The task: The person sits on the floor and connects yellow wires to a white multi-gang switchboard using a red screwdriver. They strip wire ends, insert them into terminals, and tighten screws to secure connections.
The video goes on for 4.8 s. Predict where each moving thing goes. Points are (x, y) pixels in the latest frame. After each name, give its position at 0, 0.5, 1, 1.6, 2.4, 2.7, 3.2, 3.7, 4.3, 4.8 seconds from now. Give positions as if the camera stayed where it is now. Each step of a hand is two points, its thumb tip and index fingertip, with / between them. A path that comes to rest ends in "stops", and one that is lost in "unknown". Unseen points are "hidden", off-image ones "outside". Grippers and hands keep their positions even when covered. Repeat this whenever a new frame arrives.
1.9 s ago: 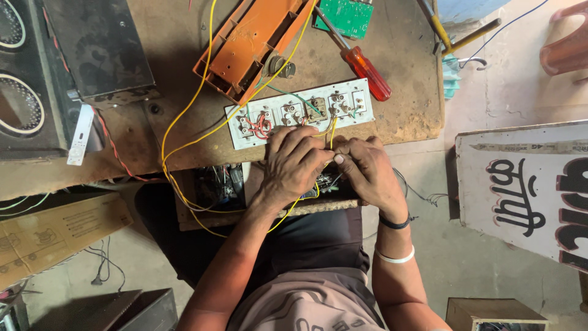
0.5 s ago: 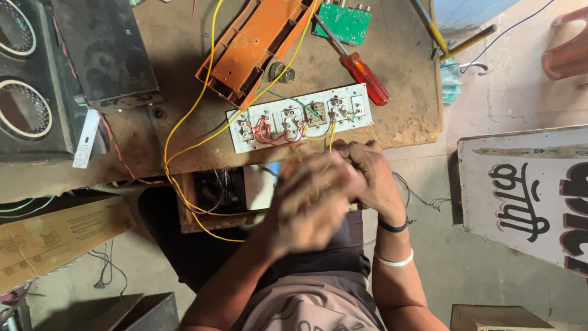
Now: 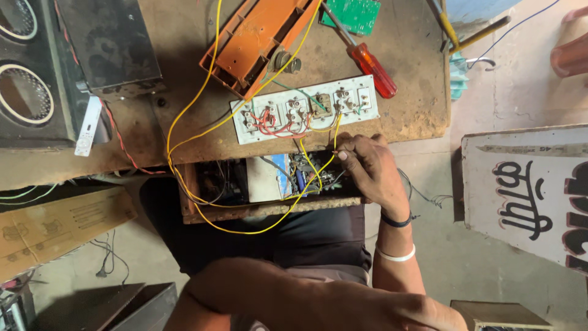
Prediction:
white switchboard panel: (305, 109) (305, 109) (305, 109) (305, 109) (305, 109) (305, 109) (305, 109) (339, 102) (344, 103) (344, 103)
yellow wire: (311, 164) (311, 164) (311, 164) (311, 164) (311, 164) (308, 176) (309, 169) (337, 181) stops
orange plastic casing: (259, 37) (259, 37) (259, 37) (259, 37) (259, 37) (259, 37) (259, 37) (275, 57) (285, 48) (285, 48)
round metal bulb holder: (288, 63) (288, 63) (288, 63) (288, 63) (288, 63) (288, 63) (288, 63) (315, 69) (321, 67) (321, 67)
right hand: (340, 154)/(341, 153) (343, 156)/(344, 154) (344, 152)/(345, 152) (361, 133)/(357, 134) (356, 139)/(356, 139) (355, 140)/(355, 140) (354, 142)/(354, 142) (357, 147)/(357, 145) (358, 146)/(364, 142) (356, 147)/(361, 148)

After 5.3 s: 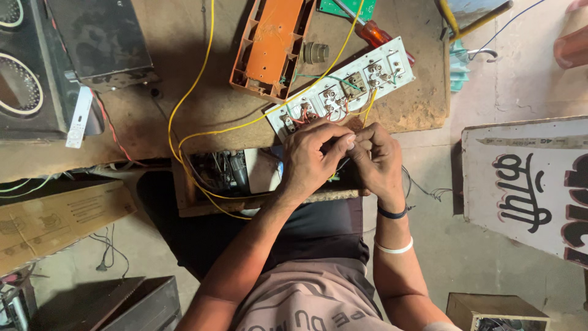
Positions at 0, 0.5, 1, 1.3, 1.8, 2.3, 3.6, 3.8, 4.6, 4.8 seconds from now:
left hand: (354, 137)/(348, 131) (351, 138)/(345, 133) (348, 140)/(342, 134) (349, 141)/(342, 135) (350, 148)/(346, 147) (342, 150)/(343, 140) (348, 147)/(345, 148) (345, 147)/(343, 146) (346, 158)/(342, 150) (347, 156)/(342, 150)
right hand: (349, 141)/(357, 145) (360, 141)/(358, 142) (351, 144)/(354, 138) (352, 145)/(354, 143) (353, 155)/(348, 155) (352, 151)/(347, 153) (351, 152)/(348, 154) (348, 155)/(349, 154) (363, 166)/(348, 155) (364, 162)/(350, 150)

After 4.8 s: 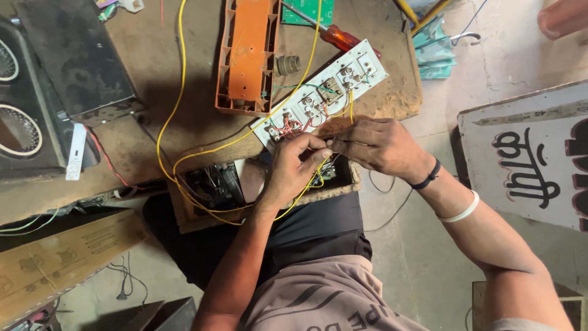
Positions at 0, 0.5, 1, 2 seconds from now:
yellow wire: (321, 173) (322, 171) (322, 180) (336, 145)
right hand: (346, 155)/(330, 146) (337, 151)/(332, 146) (336, 157)/(337, 146) (341, 166)/(342, 151)

